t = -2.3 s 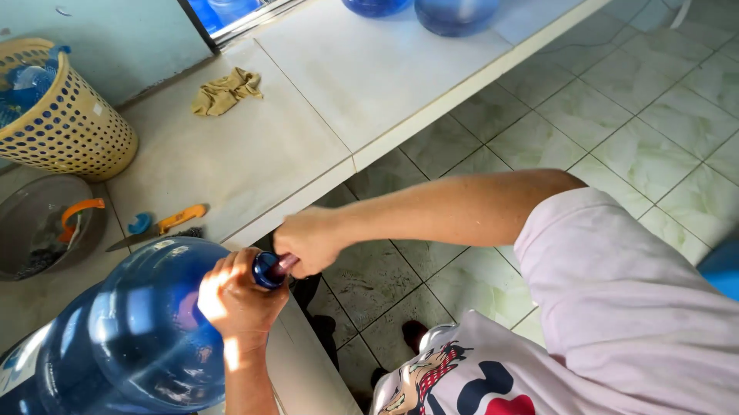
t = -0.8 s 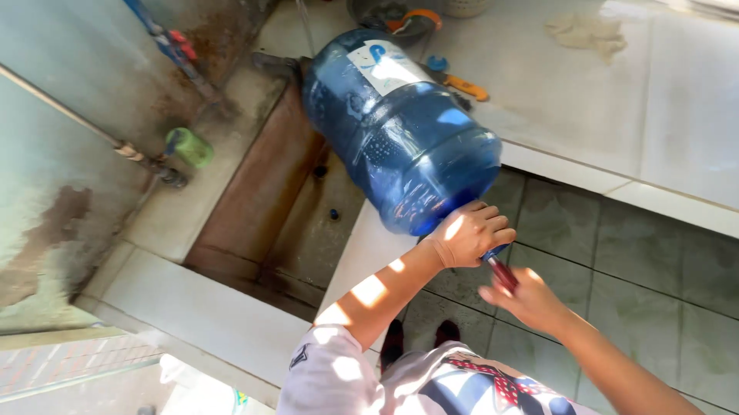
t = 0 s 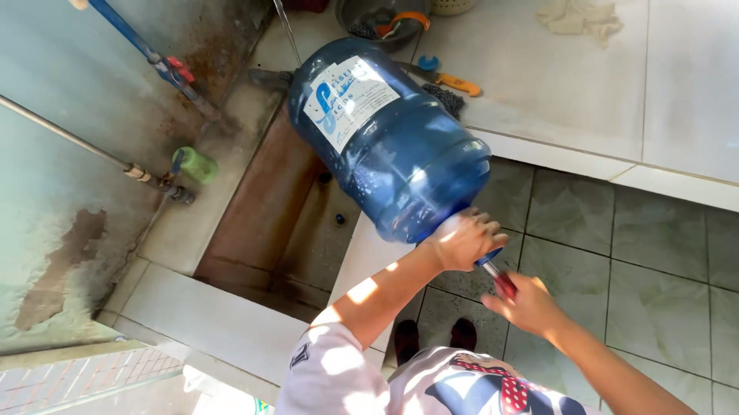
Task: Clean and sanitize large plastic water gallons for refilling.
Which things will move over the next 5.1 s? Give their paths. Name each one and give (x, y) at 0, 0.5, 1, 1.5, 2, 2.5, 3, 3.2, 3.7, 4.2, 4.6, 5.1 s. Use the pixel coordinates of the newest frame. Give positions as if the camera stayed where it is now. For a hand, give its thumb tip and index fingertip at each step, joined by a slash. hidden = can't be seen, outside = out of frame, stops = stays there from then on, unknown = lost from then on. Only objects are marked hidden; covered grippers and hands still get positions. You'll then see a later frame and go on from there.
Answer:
large blue plastic water gallon: (388, 141) (390, 138) (392, 136) (402, 136) (390, 136) (396, 164) (412, 180) (414, 181) (398, 191) (398, 193) (396, 198) (396, 203)
long metal bottle brush with red handle: (494, 273) (518, 302) (525, 278) (508, 267) (529, 257) (569, 255) (574, 266) (553, 257) (578, 226) (557, 252) (555, 238) (548, 264)
left hand: (473, 259)/(494, 240) (476, 257)/(492, 239) (487, 246)/(507, 230) (500, 253)/(511, 237) (498, 239)/(512, 221) (530, 218)/(541, 203) (541, 249)/(555, 231) (544, 254)/(557, 237) (541, 242)/(549, 224) (545, 247)/(548, 225) (540, 244)/(548, 224) (539, 252)/(545, 238)
right hand: (493, 303)/(515, 300) (526, 339)/(539, 339) (530, 304)/(551, 321) (505, 279)/(521, 292) (541, 284)/(556, 288) (606, 278)/(617, 280) (589, 290)/(601, 289) (564, 277)/(578, 273) (590, 236)/(594, 231) (557, 249)/(557, 259) (557, 242)/(563, 243) (554, 257)/(554, 276)

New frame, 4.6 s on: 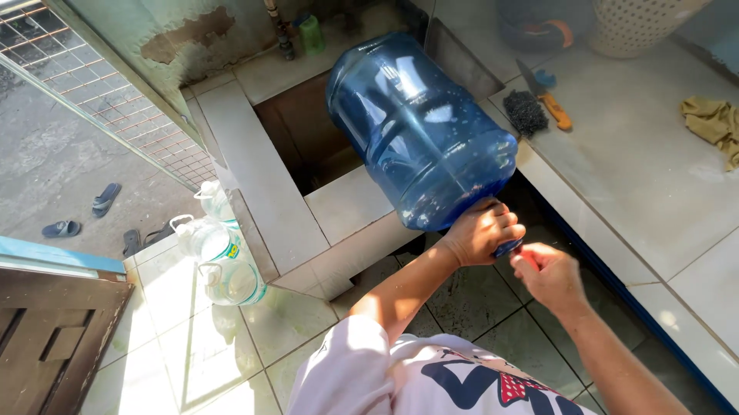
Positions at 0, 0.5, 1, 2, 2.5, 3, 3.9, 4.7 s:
large blue plastic water gallon: (420, 133) (417, 134) (399, 135) (390, 146) (364, 146) (360, 152) (355, 156) (369, 150)
long metal bottle brush with red handle: (516, 252) (496, 273) (515, 280) (529, 272) (502, 284) (510, 255) (478, 270) (491, 256)
left hand: (503, 252)/(519, 236) (495, 255)/(508, 243) (483, 241)/(504, 225) (480, 244)/(499, 229) (463, 239)/(483, 229) (463, 243)/(481, 234) (462, 248)/(476, 238) (475, 254)/(487, 240)
right hand: (515, 256)/(521, 261) (506, 271)/(494, 285) (531, 316)/(547, 335) (541, 307)/(563, 322) (522, 319)/(547, 337) (514, 276)/(535, 289) (478, 282)/(484, 283) (480, 270)/(491, 267)

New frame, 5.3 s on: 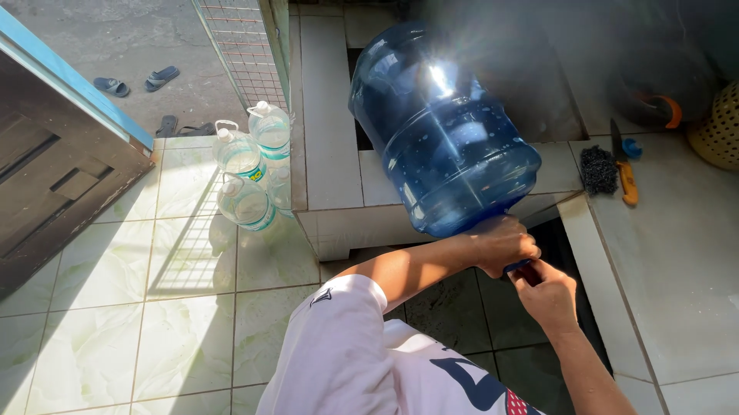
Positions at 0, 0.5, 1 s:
large blue plastic water gallon: (443, 133) (432, 133) (425, 134)
long metal bottle brush with red handle: (527, 273) (508, 281) (507, 279)
right hand: (514, 270)/(521, 262) (493, 284)/(498, 289) (497, 279)/(507, 280)

